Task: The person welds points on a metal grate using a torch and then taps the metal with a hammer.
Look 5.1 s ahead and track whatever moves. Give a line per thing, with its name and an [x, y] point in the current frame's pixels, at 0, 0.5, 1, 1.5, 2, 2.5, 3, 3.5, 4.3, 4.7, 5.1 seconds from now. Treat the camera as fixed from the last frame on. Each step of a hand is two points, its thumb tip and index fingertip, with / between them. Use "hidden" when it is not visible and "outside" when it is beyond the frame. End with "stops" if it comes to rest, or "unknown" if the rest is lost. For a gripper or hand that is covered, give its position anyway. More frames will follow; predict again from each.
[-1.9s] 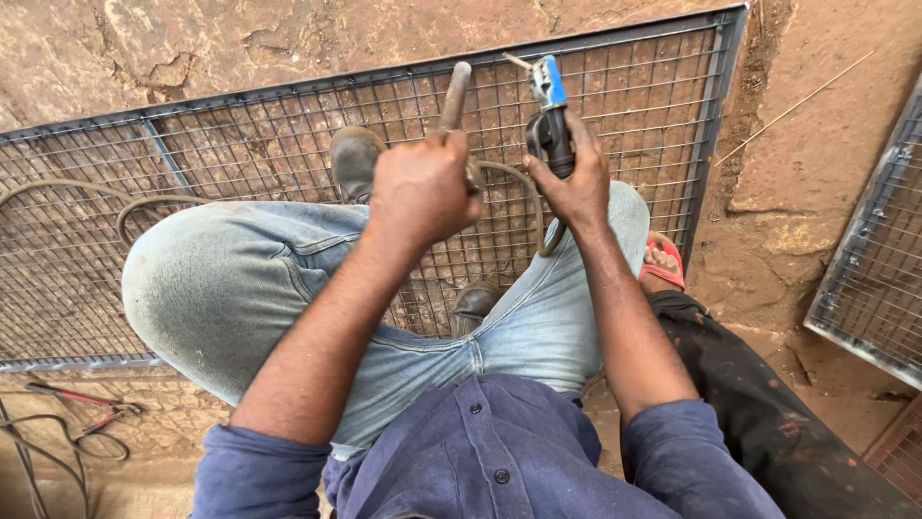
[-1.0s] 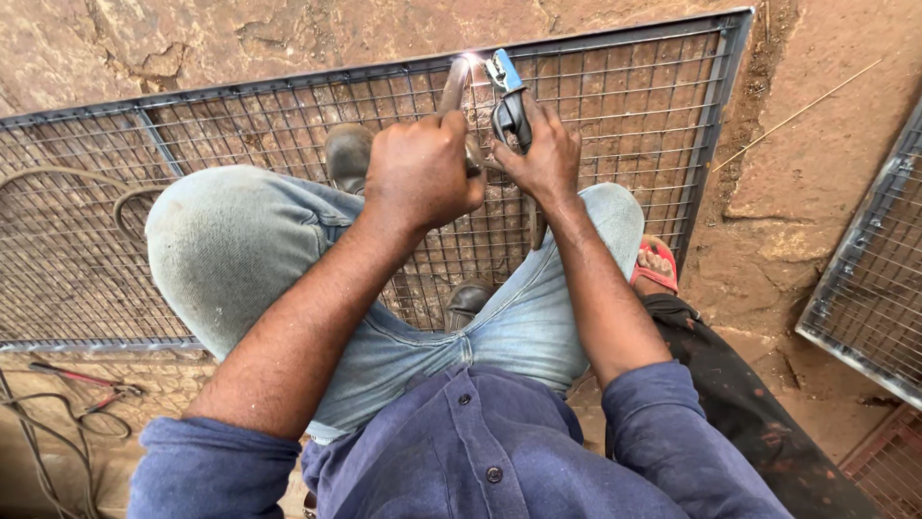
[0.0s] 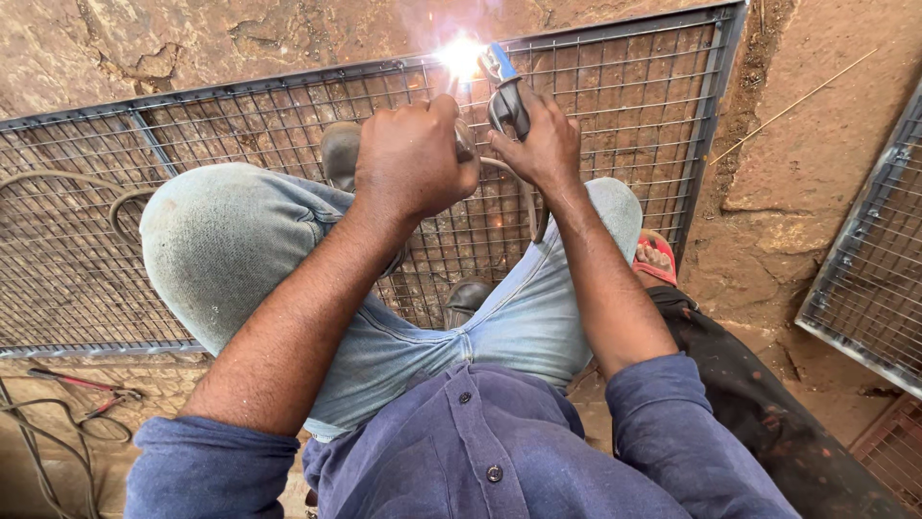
metal hammer: [458, 127] [461, 129] [448, 101] [448, 103] [452, 100] [428, 104] [441, 104] [418, 147] [433, 115] [440, 110] [425, 102]
blue and black welding torch (electrode holder) with cable: [507, 99] [506, 99] [587, 119] [646, 157] [640, 151] [641, 174] [628, 171] [640, 162] [646, 164] [653, 166] [648, 160]
left hand: [465, 157]/[439, 132] [462, 154]/[440, 127] [465, 169]/[442, 117] [456, 143]/[437, 117] [452, 138]/[435, 114] [437, 147]/[412, 120] [436, 130]/[426, 110] [418, 176]/[413, 145] [427, 133]/[416, 120] [433, 125]/[417, 105] [418, 121]/[403, 103]
right hand: [492, 139]/[527, 84] [490, 133]/[516, 88] [600, 132]/[593, 119] [647, 134]/[638, 125] [663, 131]/[653, 131] [663, 169]/[653, 158] [643, 88]/[627, 84] [660, 169]/[650, 153] [663, 170]/[656, 145] [668, 175]/[660, 149] [662, 169]/[656, 145]

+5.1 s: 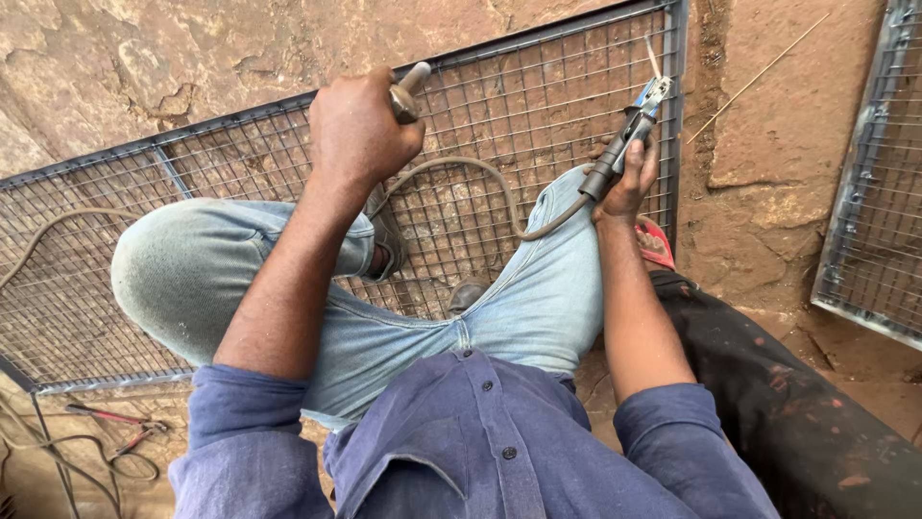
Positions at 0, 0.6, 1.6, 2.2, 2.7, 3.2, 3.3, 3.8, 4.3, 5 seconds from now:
metal hammer: [405, 95] [431, 105] [409, 105] [410, 102] [394, 109] [412, 100] [403, 104] [403, 96] [402, 95] [416, 110]
blue and black welding torch (electrode holder) with cable: [625, 140] [569, 143] [481, 118] [488, 110] [487, 112] [487, 113] [485, 114] [487, 109] [484, 110] [476, 108]
left hand: [401, 112]/[387, 98] [433, 135]/[422, 115] [413, 138]/[409, 68] [413, 140]/[413, 91] [392, 132]/[380, 119] [407, 133]/[398, 106] [398, 131]/[388, 114] [399, 132]/[395, 85] [399, 132]/[387, 100] [413, 120]/[399, 89]
right hand: [638, 145]/[634, 127] [558, 141]/[574, 114] [460, 146]/[495, 106] [465, 138]/[501, 97] [468, 140]/[504, 100] [467, 141]/[502, 99] [467, 143]/[501, 99] [468, 140]/[502, 96] [466, 142]/[501, 98] [458, 142]/[493, 97]

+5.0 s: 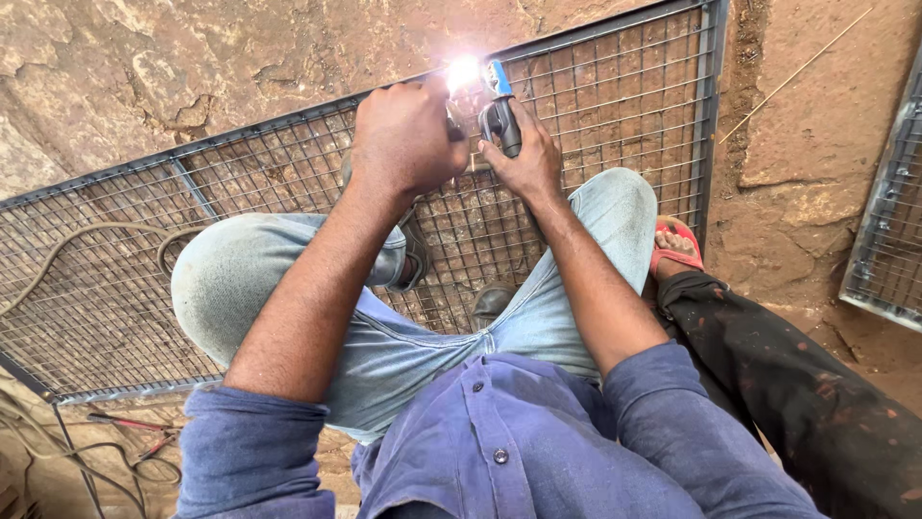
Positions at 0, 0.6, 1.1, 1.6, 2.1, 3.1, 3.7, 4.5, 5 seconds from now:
metal hammer: [451, 124] hidden hidden [451, 120] [453, 116] [448, 114] [486, 119] [523, 111] [534, 117]
blue and black welding torch (electrode holder) with cable: [500, 112] [498, 114] [501, 114] [498, 113] [496, 111] [656, 156] [653, 146] stops
left hand: [448, 134]/[433, 103] [456, 140]/[438, 119] [451, 140]/[438, 127] [451, 132]/[432, 114] [453, 126]/[434, 116] [439, 128]/[427, 112] [476, 134]/[464, 124] [514, 148]/[504, 124] [521, 160]/[511, 137]
right hand: [483, 148]/[518, 100] [481, 146]/[510, 97] [483, 143]/[515, 94] [483, 144]/[512, 93] [482, 146]/[510, 94] [671, 164]/[662, 138] [670, 155]/[660, 133] stops

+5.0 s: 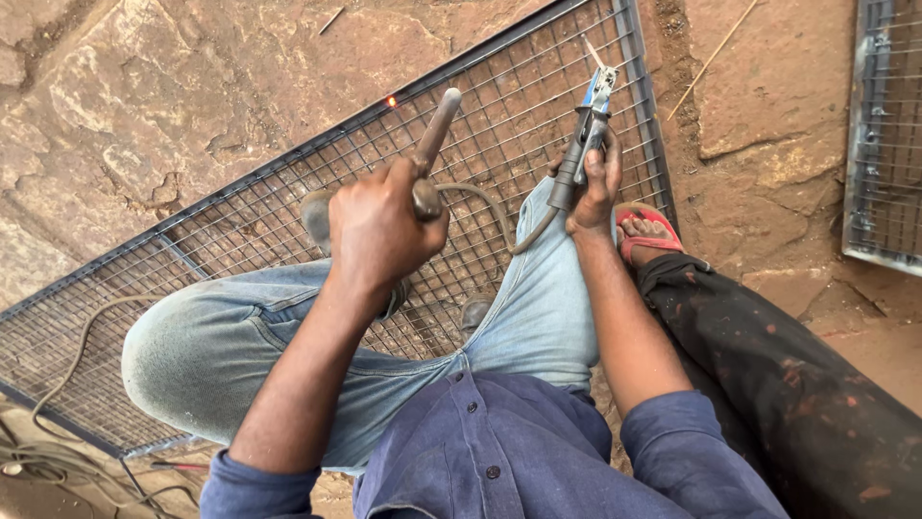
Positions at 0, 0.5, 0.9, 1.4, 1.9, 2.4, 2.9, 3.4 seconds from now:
metal hammer: [428, 153] [435, 151] [427, 142] [457, 98] [486, 84] [503, 74] [489, 72] [495, 76]
blue and black welding torch (electrode holder) with cable: [583, 138] [585, 136] [584, 136] [582, 135] [590, 139] [446, 165] [445, 148] [443, 148]
left hand: [423, 197]/[411, 176] [435, 193]/[419, 175] [428, 184]/[411, 165] [444, 117]/[437, 99] [468, 89]/[461, 80] [484, 80]/[479, 82] [476, 73]/[468, 78] [484, 73]/[472, 81]
right hand: [593, 153]/[595, 122] [594, 152]/[592, 122] [595, 152]/[597, 120] [592, 150]/[595, 119] [578, 155]/[591, 129] [424, 172]/[445, 157] [423, 152]/[451, 140] [425, 153]/[452, 135]

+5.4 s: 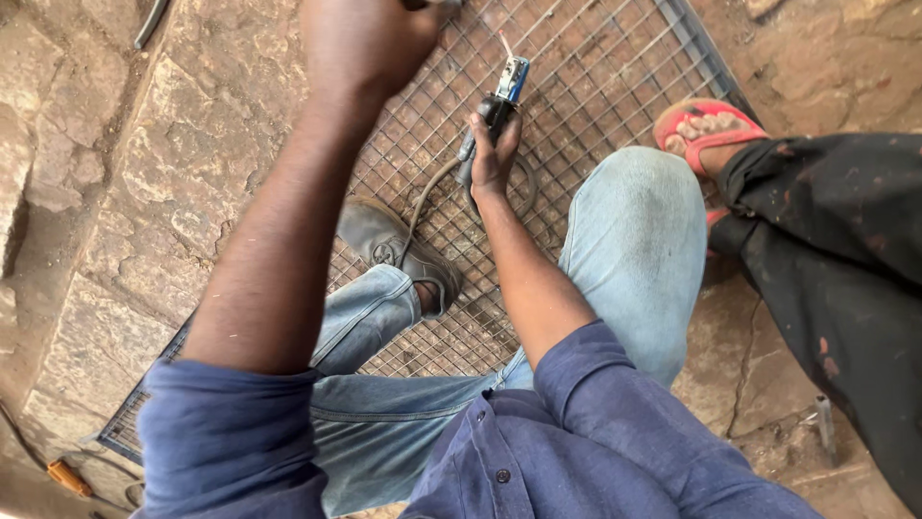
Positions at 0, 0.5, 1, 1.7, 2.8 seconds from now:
metal hammer: [432, 6] hidden hidden outside outside
blue and black welding torch (electrode holder) with cable: [494, 115] [500, 117] [499, 68] [493, 66] [484, 72]
right hand: [476, 118]/[491, 104] [481, 120]/[494, 109] [474, 74]/[490, 63] [473, 68]/[492, 59] [471, 67]/[484, 64]

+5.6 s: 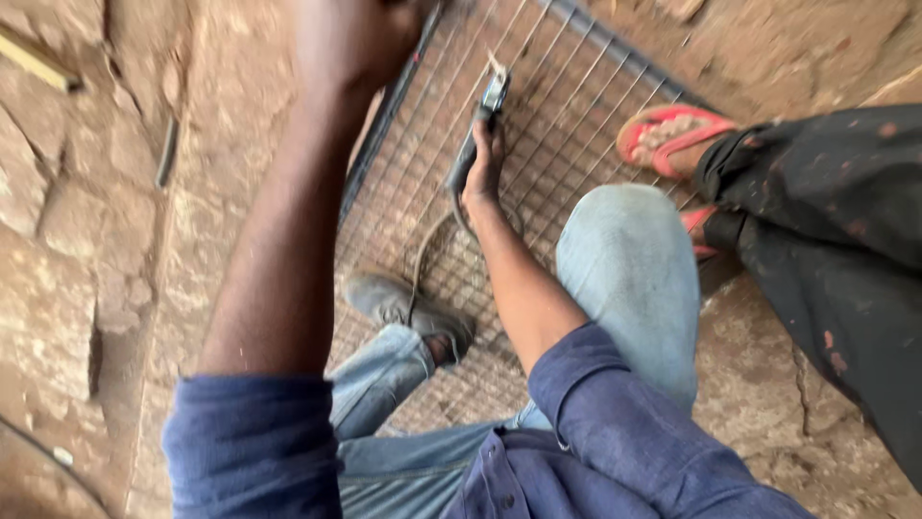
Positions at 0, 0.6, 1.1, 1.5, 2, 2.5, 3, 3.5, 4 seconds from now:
metal hammer: hidden outside outside [434, 22] outside outside outside outside outside
blue and black welding torch (electrode holder) with cable: [481, 127] [505, 57] [496, 65] [551, 115] [534, 90] [514, 76] [488, 47] [459, 57] [453, 79]
left hand: outside outside outside [461, 70]/[439, 17] [426, 42]/[423, 28] [424, 14]/[420, 11] [476, 38]/[459, 28] [469, 28]/[455, 16] [451, 31]/[437, 23]
right hand: [479, 124]/[477, 115] [498, 43]/[506, 41] [518, 31]/[503, 48] [526, 127]/[533, 120] [492, 120]/[518, 102] [471, 91]/[525, 78] [456, 51]/[478, 52] [435, 60]/[465, 53] [432, 75]/[453, 76]

